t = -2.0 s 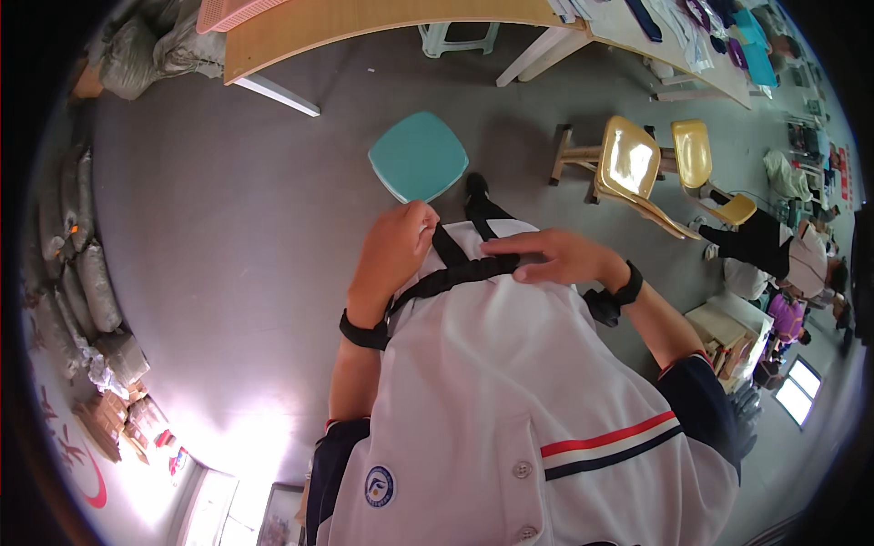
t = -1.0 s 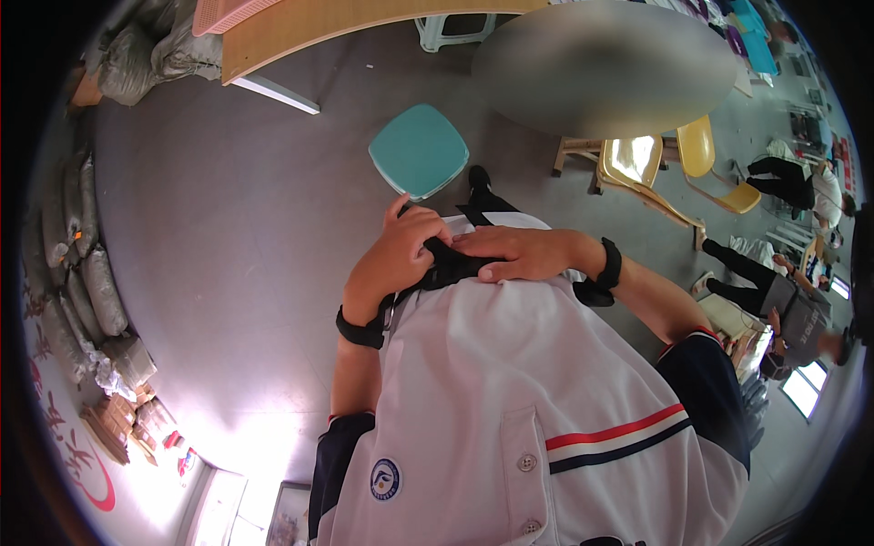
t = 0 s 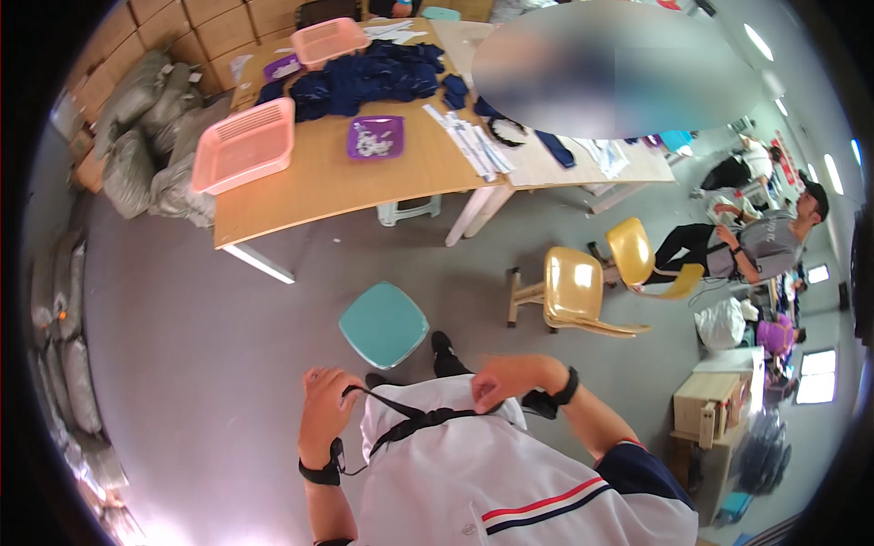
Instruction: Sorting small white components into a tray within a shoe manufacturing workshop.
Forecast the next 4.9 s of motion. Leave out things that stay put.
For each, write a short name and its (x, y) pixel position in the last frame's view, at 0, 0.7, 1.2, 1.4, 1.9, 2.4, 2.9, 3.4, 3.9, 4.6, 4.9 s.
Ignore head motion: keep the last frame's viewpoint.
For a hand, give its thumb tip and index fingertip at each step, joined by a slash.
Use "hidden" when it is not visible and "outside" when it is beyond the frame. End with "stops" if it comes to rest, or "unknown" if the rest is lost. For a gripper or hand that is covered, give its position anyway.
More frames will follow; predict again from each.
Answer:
left hand: (357, 391)/(358, 387) (330, 388)/(318, 390) (279, 410)/(269, 415) (288, 402)/(282, 402) (403, 457)/(411, 423) (406, 449)/(409, 430) (398, 443)/(401, 416) (392, 441)/(391, 417) (380, 442)/(386, 430) (371, 431)/(373, 433) (372, 429)/(373, 436)
right hand: (479, 410)/(480, 401) (514, 390)/(514, 384) (530, 389)/(528, 384) (534, 387)/(532, 381) (532, 389)/(530, 385) (524, 382)/(519, 377) (511, 392)/(507, 386) stops

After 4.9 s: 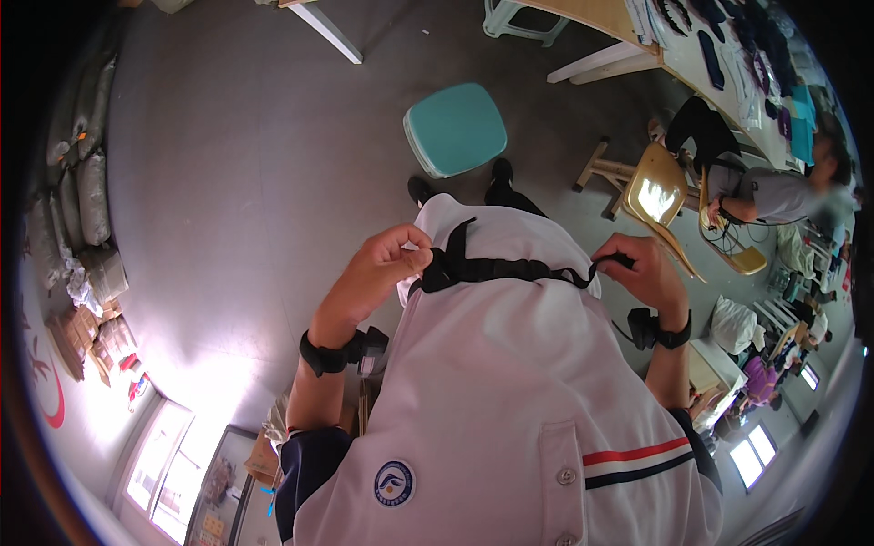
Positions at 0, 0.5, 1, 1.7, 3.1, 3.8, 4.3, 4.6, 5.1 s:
left hand: (428, 252)/(424, 260) (454, 291)/(422, 245) (363, 272)/(372, 239) (339, 253)/(342, 224) (369, 6)/outside outside outside outside outside
right hand: (604, 268)/(599, 259) (599, 266)/(598, 256) (598, 262)/(597, 252) (627, 241)/(617, 235) (573, 10)/outside unknown

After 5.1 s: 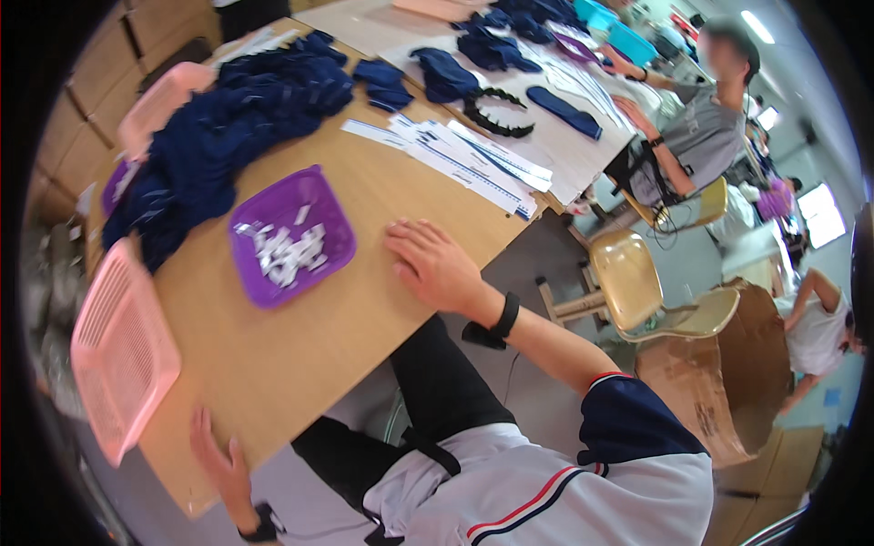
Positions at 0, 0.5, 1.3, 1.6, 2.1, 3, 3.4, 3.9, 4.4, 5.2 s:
purple plastic tray: (291, 238) (291, 238) (291, 238) (291, 238) (291, 238) (294, 246) (264, 230) (270, 244) (265, 242) (263, 241)
left hand: (233, 440)/(206, 414) (240, 456)/(204, 428) (210, 407)/(198, 384) (200, 275)/(203, 264) (228, 266)/(236, 262) (259, 253)/(249, 235) (230, 258)/(217, 246) (283, 280)/(263, 239) (287, 284)/(278, 255) (276, 280)/(274, 271)
right hand: (400, 268)/(392, 242) (410, 296)/(395, 248) (374, 247)/(369, 234) (347, 103)/(330, 114) (355, 136)/(342, 153) (339, 172)/(334, 168) (315, 196)/(308, 197) (317, 239)/(306, 229) (309, 238)/(298, 219) (307, 235)/(295, 221)

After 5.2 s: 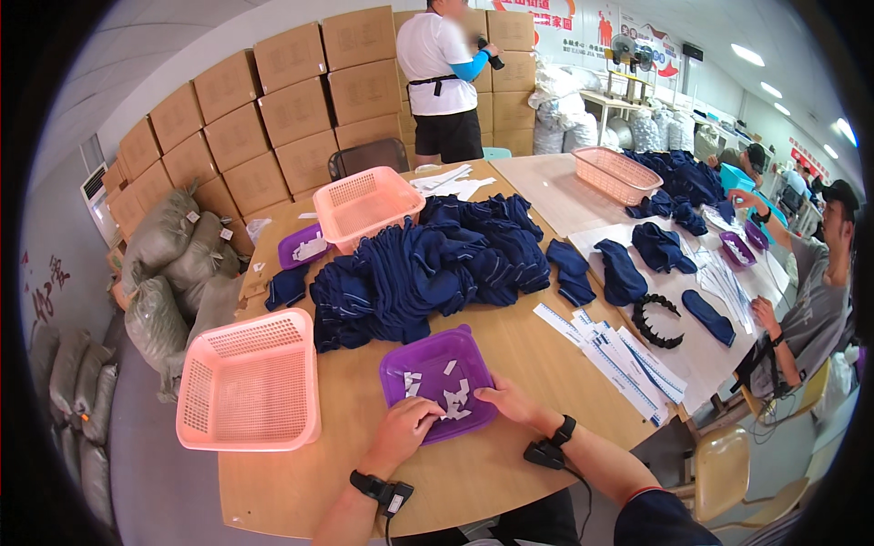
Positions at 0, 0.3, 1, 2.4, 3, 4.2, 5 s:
small white paper strip: (422, 419) (413, 418) (407, 413) (413, 395) (415, 397) (402, 399) (396, 395)
left hand: (437, 419)/(439, 412) (431, 410)/(434, 405) (416, 407)/(424, 403) (424, 404)/(410, 370) (411, 405)/(412, 382) (389, 406)/(393, 396) (391, 402)/(383, 407)
right hand: (474, 392)/(465, 374) (475, 391)/(466, 372) (473, 392)/(466, 376) (482, 392)/(470, 374) (481, 395)/(469, 373) (468, 393)/(458, 367) (465, 392)/(448, 367)

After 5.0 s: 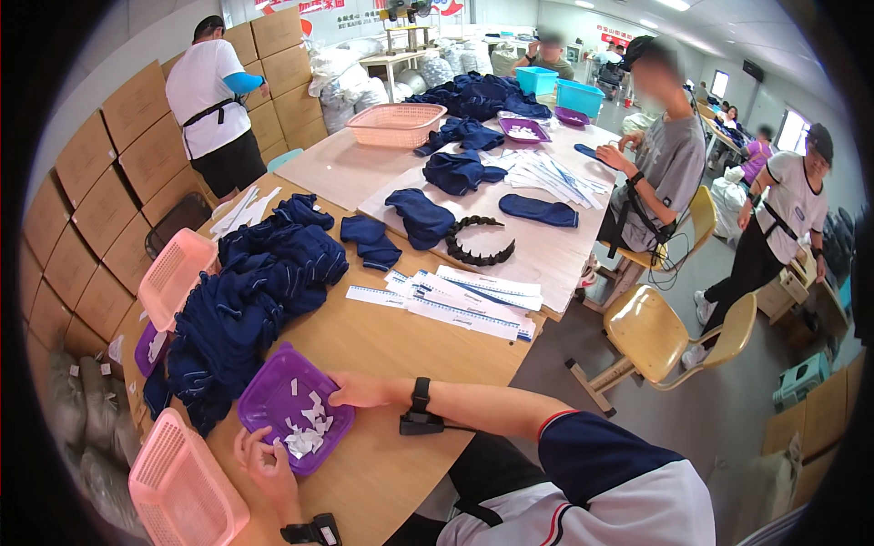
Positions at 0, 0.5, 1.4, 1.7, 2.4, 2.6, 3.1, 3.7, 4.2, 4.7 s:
purple plastic tray: (295, 407) (297, 409) (298, 411) (297, 410) (302, 407) (310, 403) (317, 390) (330, 339) (326, 362) (327, 376)
small white paper strip: (277, 440) (279, 451) (287, 440) (287, 438) (292, 441) (297, 427) (296, 422) hidden hidden hidden
left hand: (278, 448)/(275, 456) (283, 444)/(281, 452) (291, 443)/(286, 445) (291, 444)/(288, 443) (293, 439)/(290, 442) (298, 435)/(295, 438) (303, 427)/(300, 431) (303, 411)/(302, 418) (311, 416)/(304, 423) (309, 417)/(305, 417)
right hand: (328, 405)/(303, 390) (332, 403)/(309, 389) (332, 404)/(310, 392) (331, 404)/(310, 391) (338, 404)/(318, 392) (344, 395)/(326, 384) (351, 384)/(334, 374) (377, 336)/(365, 330) (375, 350)/(358, 342) (379, 367)/(358, 368)

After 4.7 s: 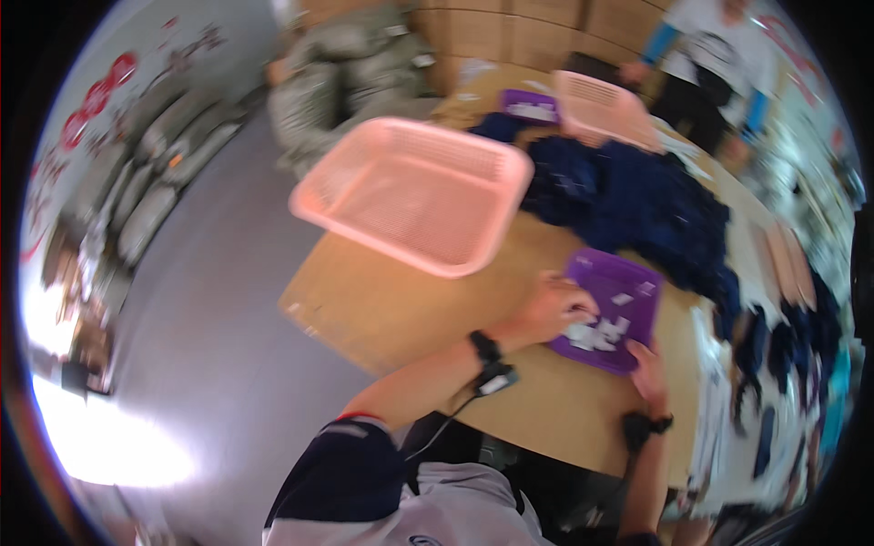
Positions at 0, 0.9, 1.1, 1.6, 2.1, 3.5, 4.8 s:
purple plastic tray: (606, 310) (582, 305) (581, 305) (588, 304) (582, 300) (603, 307) (583, 305)
small white paper strip: hidden (565, 319) (567, 314) hidden hidden (587, 306) (574, 307)
left hand: (589, 318)/(587, 313) (565, 320)/(564, 316) (564, 320)/(561, 316) (565, 311)/(558, 309) (552, 297)/(546, 301) (581, 311)/(570, 310) (567, 315)/(560, 314)
right hand: (633, 357)/(627, 338) (606, 335)/(604, 313) (606, 335)/(605, 312) (608, 333)/(603, 306) (600, 332)/(595, 300) (622, 339)/(622, 319) (608, 335)/(604, 315)

